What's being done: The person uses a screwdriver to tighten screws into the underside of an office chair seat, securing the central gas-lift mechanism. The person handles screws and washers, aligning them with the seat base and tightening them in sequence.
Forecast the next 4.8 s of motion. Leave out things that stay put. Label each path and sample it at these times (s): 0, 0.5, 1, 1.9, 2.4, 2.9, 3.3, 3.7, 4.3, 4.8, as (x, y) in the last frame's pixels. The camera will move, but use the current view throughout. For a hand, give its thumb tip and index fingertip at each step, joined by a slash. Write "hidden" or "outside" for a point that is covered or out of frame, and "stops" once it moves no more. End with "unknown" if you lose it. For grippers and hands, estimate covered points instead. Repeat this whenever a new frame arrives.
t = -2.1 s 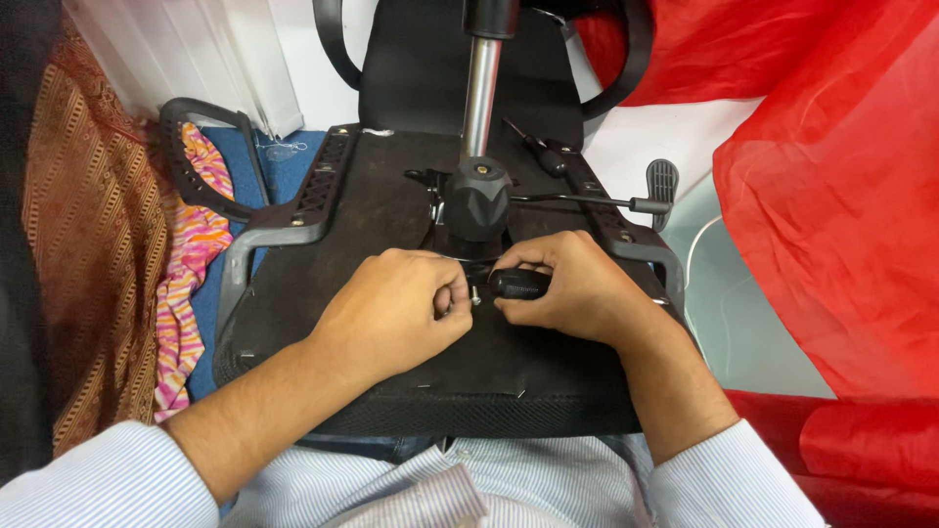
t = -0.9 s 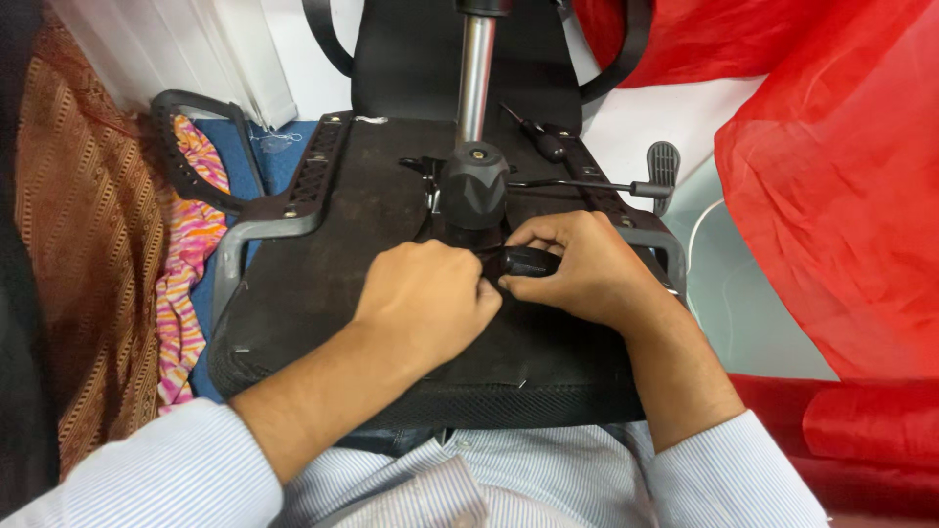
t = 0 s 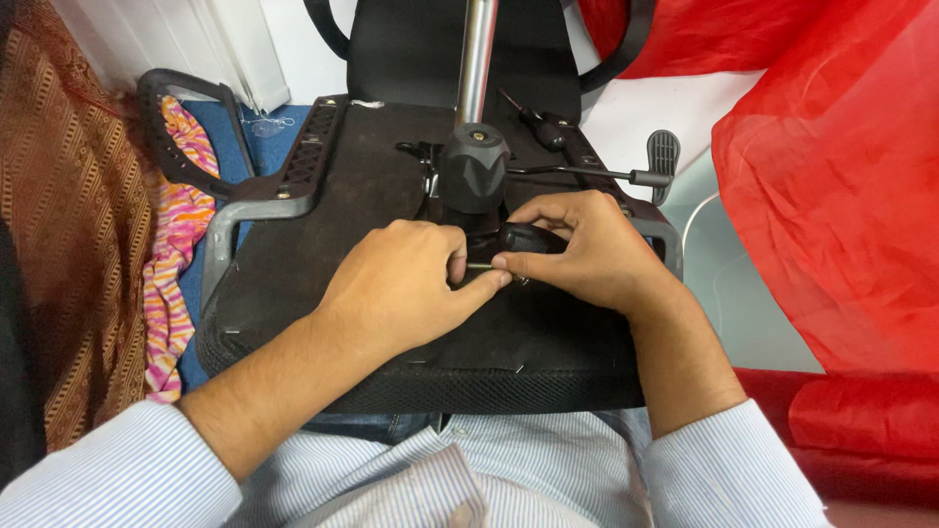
black-handled screwdriver: (536, 241) (542, 250) (538, 251) (551, 139) (514, 150) (501, 151) (422, 154) (386, 182) (387, 195) (385, 198)
single silver screw: hidden (504, 268) (507, 271) (489, 175) (459, 200) (449, 201) (396, 216) hidden hidden hidden
bunch of silver screws: (478, 267) (458, 268) (459, 266) (444, 270) stops
left hand: (494, 287)/(444, 288) (462, 301)/(449, 262) (472, 297)/(462, 254) (374, 191)/(386, 166) (363, 222)/(385, 197) (371, 232)/(392, 207) (373, 240)/(400, 215) (394, 243)/(399, 240) (391, 248)/(392, 239) (390, 250)/(387, 239)
right hand: (504, 269)/(506, 238) (524, 290)/(515, 256) (511, 294)/(506, 254) (506, 159)/(518, 114) (468, 175)/(478, 130) (452, 176)/(462, 132) (384, 185)/(393, 151) (366, 212)/(374, 175) (382, 219)/(381, 183) (378, 230)/(383, 190)

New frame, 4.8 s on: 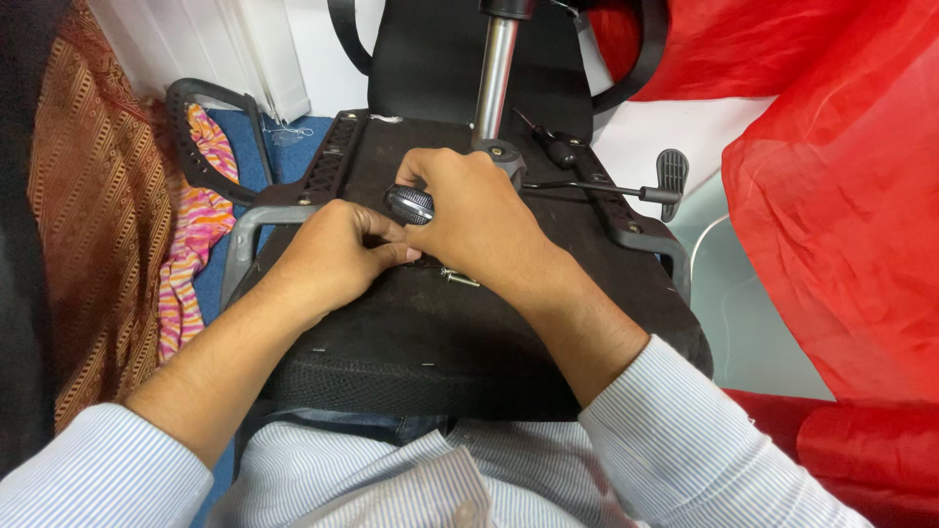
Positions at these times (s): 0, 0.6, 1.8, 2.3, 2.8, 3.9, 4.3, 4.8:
black-handled screwdriver: (412, 205) (539, 99) (441, 112) (435, 119) (429, 119) (429, 113) (417, 110) (411, 117)
right hand: (404, 235)/(411, 198) outside outside (415, 2)/outside (418, 16)/outside (402, 32)/outside (382, 44)/outside (390, 37)/outside

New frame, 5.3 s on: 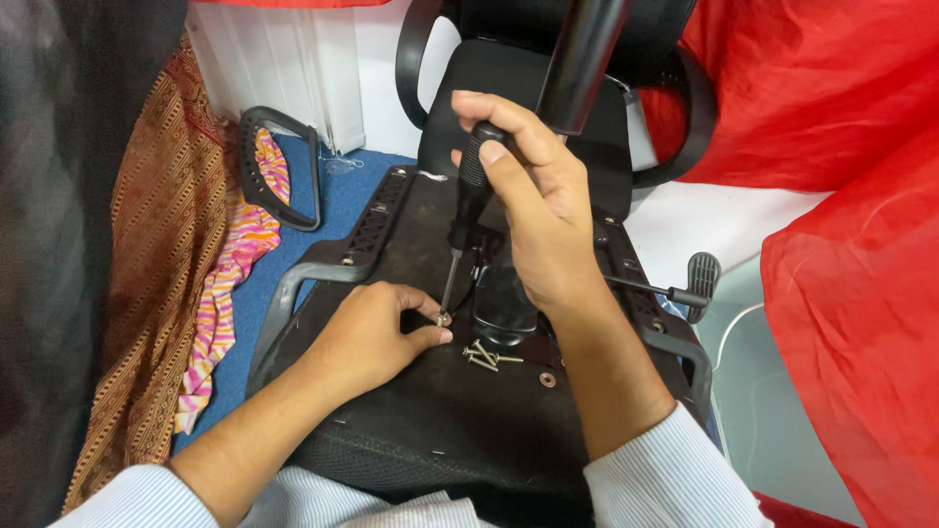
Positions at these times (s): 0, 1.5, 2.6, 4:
black-handled screwdriver: (468, 217) (475, 223) (475, 227) (485, 233)
right hand: (485, 156)/(468, 117) (457, 156)/(466, 112) stops

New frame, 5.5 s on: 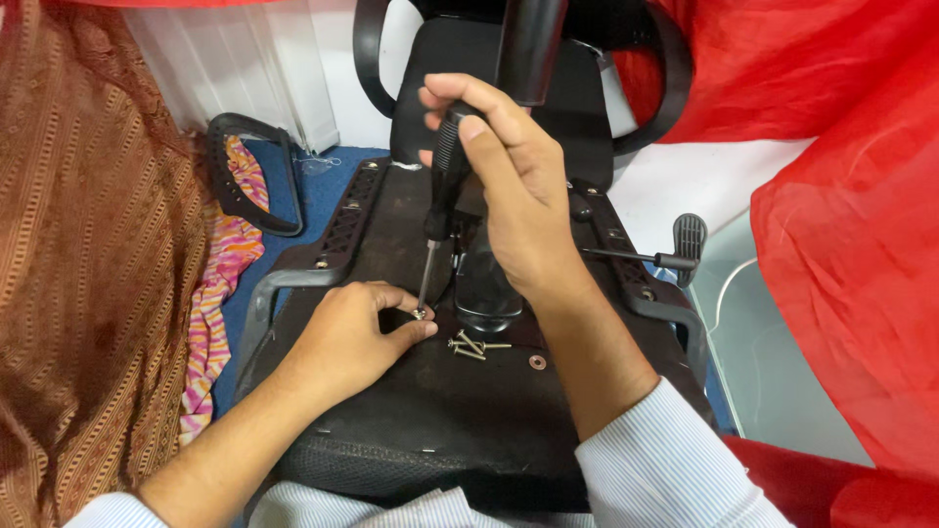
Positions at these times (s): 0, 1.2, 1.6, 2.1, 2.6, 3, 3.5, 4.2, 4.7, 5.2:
black-handled screwdriver: (443, 202) (474, 211) (476, 200) (467, 208) (466, 205) (458, 203) (456, 196) (454, 193) (444, 197) (446, 199)
right hand: (469, 137)/(443, 99) (455, 168)/(455, 122) (465, 138)/(452, 103) (444, 151)/(438, 107) (453, 149)/(446, 111) (443, 153)/(434, 110) (452, 139)/(442, 102) (454, 137)/(449, 88) (441, 148)/(433, 92) (434, 137)/(428, 92)

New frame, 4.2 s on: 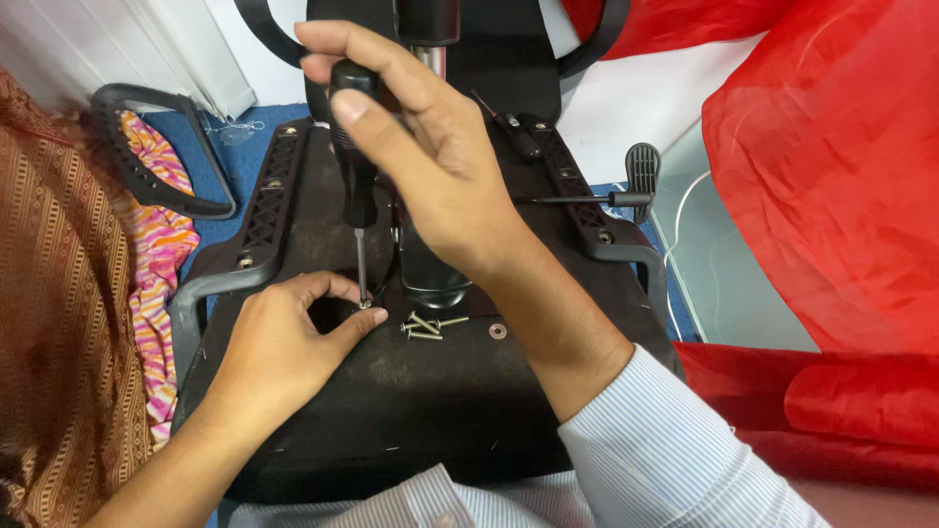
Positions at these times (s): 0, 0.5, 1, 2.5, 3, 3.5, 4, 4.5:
black-handled screwdriver: (358, 183) (345, 192) (348, 194) (326, 196) (301, 201) (326, 194) (335, 197) (333, 198)
single silver screw: (364, 305) (365, 309) (366, 307) (346, 323) (349, 322) (347, 326) (355, 323) (357, 324)
left hand: (383, 315)/(355, 303) (386, 318)/(362, 296) (384, 317)/(361, 300) (309, 94)/(293, 69) (181, 21)/(308, 98) (248, 32)/(323, 47) (269, 10)/(332, 102) (264, 13)/(330, 80)
right hand: (343, 115)/(323, 49) (326, 133)/(301, 58) (312, 120)/(296, 58) (323, 107)/(286, 57) (368, 82)/(283, 51) (359, 84)/(293, 58) (355, 78)/(301, 30) (303, 169)/(289, 38)

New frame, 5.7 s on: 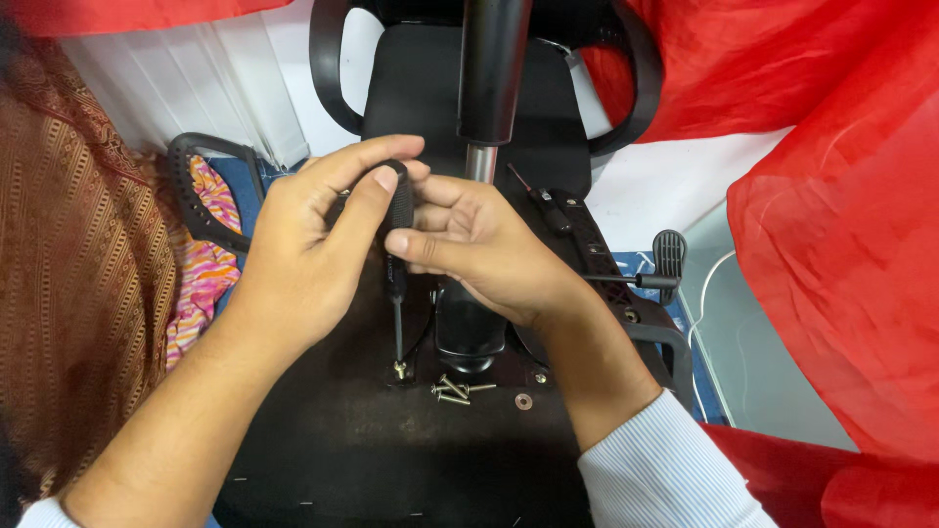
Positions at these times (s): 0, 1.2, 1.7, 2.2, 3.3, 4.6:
black-handled screwdriver: (396, 264) (393, 273) (389, 280) (404, 268) (405, 280) (396, 290)
single silver screw: (401, 370) (394, 372) (397, 373) (403, 372) (407, 376) (382, 380)
left hand: (393, 181)/(415, 150) (393, 193)/(417, 172) (396, 199)/(416, 176) (409, 208)/(426, 167) (419, 217)/(433, 185) (412, 229)/(422, 176)
right hand: (392, 243)/(368, 197) (397, 260)/(367, 225) (395, 270)/(365, 221) (401, 285)/(375, 200) (397, 292)/(373, 215) (398, 287)/(369, 219)

